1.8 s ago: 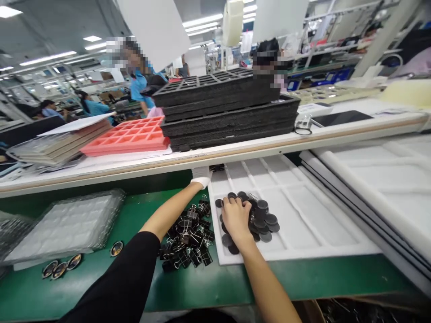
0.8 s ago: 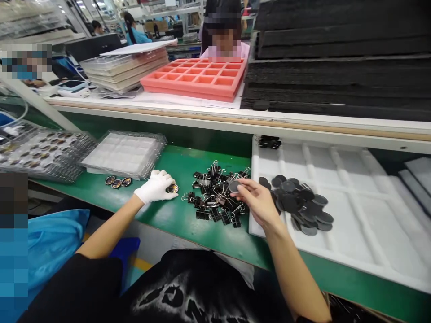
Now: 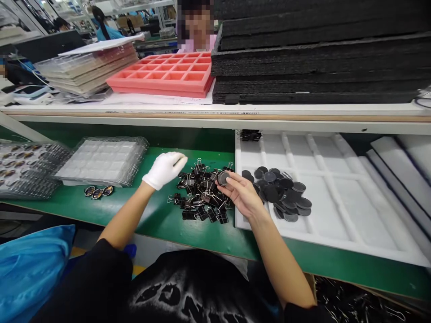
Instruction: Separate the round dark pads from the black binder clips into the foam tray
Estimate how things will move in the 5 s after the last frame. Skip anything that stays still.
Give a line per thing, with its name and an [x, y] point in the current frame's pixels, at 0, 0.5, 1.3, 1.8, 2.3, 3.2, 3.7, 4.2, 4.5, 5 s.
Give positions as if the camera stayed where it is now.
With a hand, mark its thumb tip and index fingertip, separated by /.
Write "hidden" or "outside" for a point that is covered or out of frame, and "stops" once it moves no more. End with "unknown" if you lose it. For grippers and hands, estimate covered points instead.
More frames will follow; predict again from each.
round dark pad: [224, 178] [218, 186] [218, 193] [225, 185] [228, 180] [217, 188] [224, 186] [225, 183] [228, 182] [250, 140]
black binder clip: hidden [186, 170] [210, 187] [216, 184] [225, 173] [228, 184] [235, 179] [235, 179] [237, 178] [257, 140]
black binder clip: hidden hidden hidden hidden hidden [204, 183] [211, 187] [216, 187] [219, 185] [243, 141]
left hand: [187, 161]/[186, 163] [191, 172]/[186, 173] [208, 192]/[195, 190] [208, 187]/[193, 189] [193, 162]/[193, 169] [201, 182]/[199, 189] [210, 194]/[193, 194] [211, 194]/[195, 196] [214, 188]/[201, 193] [241, 145]/[234, 148]
right hand: [225, 177]/[223, 173] [217, 184]/[218, 181] [213, 197]/[213, 193] [224, 185]/[223, 179] [227, 182]/[229, 172] [215, 191]/[214, 183] [223, 185]/[222, 179] [223, 186]/[225, 177] [224, 187]/[227, 178] [265, 168]/[275, 154]

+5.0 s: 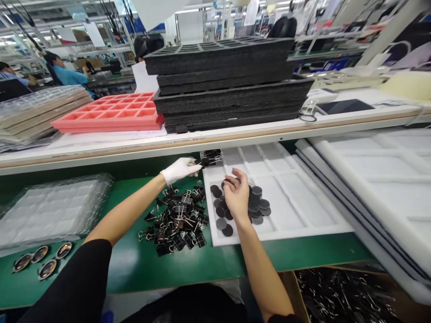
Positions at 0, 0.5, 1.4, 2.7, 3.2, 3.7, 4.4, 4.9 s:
round dark pad: hidden hidden [212, 195] [181, 216] [188, 207] [192, 205] [195, 209] [203, 195]
black binder clip: hidden hidden hidden hidden [171, 191] [177, 200] [184, 212] [206, 187]
left hand: [203, 166]/[198, 169] [211, 159]/[206, 156] [110, 245]/[105, 225] [183, 222]/[183, 199] [173, 183]/[168, 188] [175, 198]/[172, 208] [178, 222]/[161, 225] [164, 184]/[157, 194]
right hand: [225, 183]/[230, 169] [212, 193]/[208, 188] [210, 195]/[213, 194] [177, 220]/[177, 207] [185, 207]/[187, 203] [187, 207]/[186, 202] [192, 212]/[190, 206] [202, 194]/[204, 188]

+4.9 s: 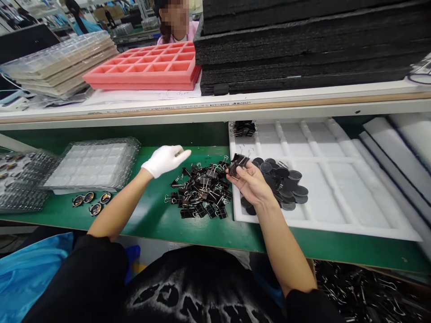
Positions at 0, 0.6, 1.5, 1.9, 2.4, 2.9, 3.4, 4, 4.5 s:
round dark pad: [234, 169] [223, 177] [228, 171] [226, 175] [228, 169] [228, 166] [239, 154] [244, 133] hidden
black binder clip: [240, 161] [227, 170] [236, 165] [232, 170] [235, 169] [238, 167] [246, 155] hidden hidden
black binder clip: hidden [204, 173] [217, 177] [217, 179] [220, 170] [220, 166] [232, 150] hidden hidden
left hand: [191, 153]/[182, 162] [204, 168]/[198, 183] [210, 184]/[195, 190] [211, 185]/[195, 192] [222, 163]/[215, 181] [220, 164]/[220, 164] [230, 152]/[229, 151] [239, 138]/[233, 135] [203, 145]/[201, 141]
right hand: [235, 168]/[235, 163] [216, 183]/[216, 173] [226, 171]/[230, 168] [220, 177]/[225, 170] [227, 180]/[232, 160] [230, 168]/[229, 168] [241, 160]/[250, 147] [243, 167]/[245, 163] [244, 172]/[240, 166]

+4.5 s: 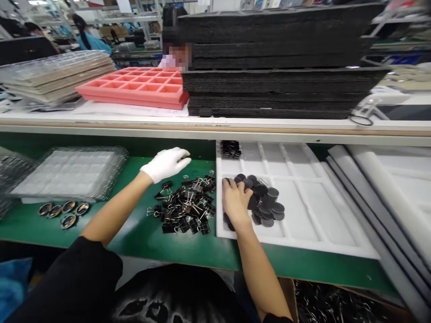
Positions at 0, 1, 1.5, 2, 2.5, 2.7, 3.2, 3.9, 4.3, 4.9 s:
round dark pad: hidden [213, 186] [191, 195] [193, 197] [204, 186] [203, 187] [201, 189] [201, 194] [198, 203] [206, 196]
round metal case with amber center: [82, 209] [97, 210] [173, 201] [186, 201] hidden hidden hidden hidden hidden hidden
black binder clip: hidden hidden hidden hidden hidden hidden hidden [189, 187] [188, 199] [196, 197]
left hand: [190, 160]/[189, 155] [108, 211]/[98, 212] [177, 204]/[173, 195] [195, 202]/[188, 193] [199, 195]/[195, 187] [197, 194]/[193, 196] [176, 168]/[181, 170] [186, 181]/[186, 192] [190, 204]/[172, 202] [189, 198]/[176, 203]
right hand: [228, 188]/[225, 182] [206, 190]/[212, 180] [198, 198]/[192, 197] [196, 200]/[192, 190] [202, 185]/[199, 184] [199, 187]/[199, 184] [199, 191]/[201, 185] [200, 194]/[200, 189] [196, 205]/[196, 200] [202, 197]/[201, 191]

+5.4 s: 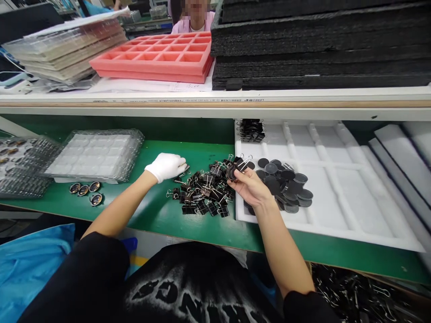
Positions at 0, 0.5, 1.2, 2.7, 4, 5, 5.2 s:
round dark pad: [233, 172] [225, 178] [228, 172] [252, 137] hidden hidden hidden
round dark pad: hidden hidden hidden hidden hidden [243, 165] [226, 171]
round metal case with amber center: [96, 199] [96, 199] [96, 199] [96, 199] [96, 199] [165, 169] [168, 168]
round metal case with amber center: [95, 187] [95, 187] [95, 187] [95, 187] [95, 187] [154, 159] [154, 159]
black binder clip: [240, 165] [233, 171] [238, 168] [259, 137] hidden hidden hidden
black binder clip: [185, 170] [212, 172] [216, 174] [246, 137] hidden hidden hidden
left hand: [187, 167]/[177, 169] [213, 172]/[201, 182] [214, 180]/[206, 183] [247, 140]/[244, 138] [72, 192]/[76, 186] [170, 174]/[163, 169] [174, 174]/[169, 161]
right hand: [233, 171]/[234, 169] [222, 177]/[224, 171] [228, 171]/[230, 169] [242, 170]/[247, 155] [254, 168]/[249, 166] [243, 164]/[241, 160] [227, 169]/[226, 167]

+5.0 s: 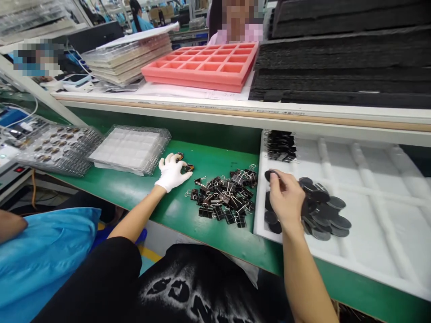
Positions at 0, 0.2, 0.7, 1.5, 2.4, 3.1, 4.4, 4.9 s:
round dark pad: [271, 176] [251, 179] [244, 175] [243, 183] [235, 187] [244, 190] [273, 179] [270, 176]
round metal case with amber center: [189, 168] [191, 167] [208, 165] hidden hidden hidden hidden hidden
black binder clip: hidden hidden hidden hidden [227, 177] [232, 184] [275, 173] [271, 171]
left hand: [191, 173]/[185, 167] [195, 174]/[192, 160] [209, 173]/[210, 163] [221, 169]/[222, 158] [229, 169]/[230, 154] [227, 190]/[210, 185] [231, 170]/[223, 173] [248, 174]/[242, 174]
right hand: [272, 175]/[268, 170] [254, 177]/[251, 175] [247, 181]/[243, 173] [244, 181]/[241, 177] [237, 189]/[234, 182] [245, 190]/[242, 185] [278, 169]/[272, 173] [271, 169]/[271, 173]

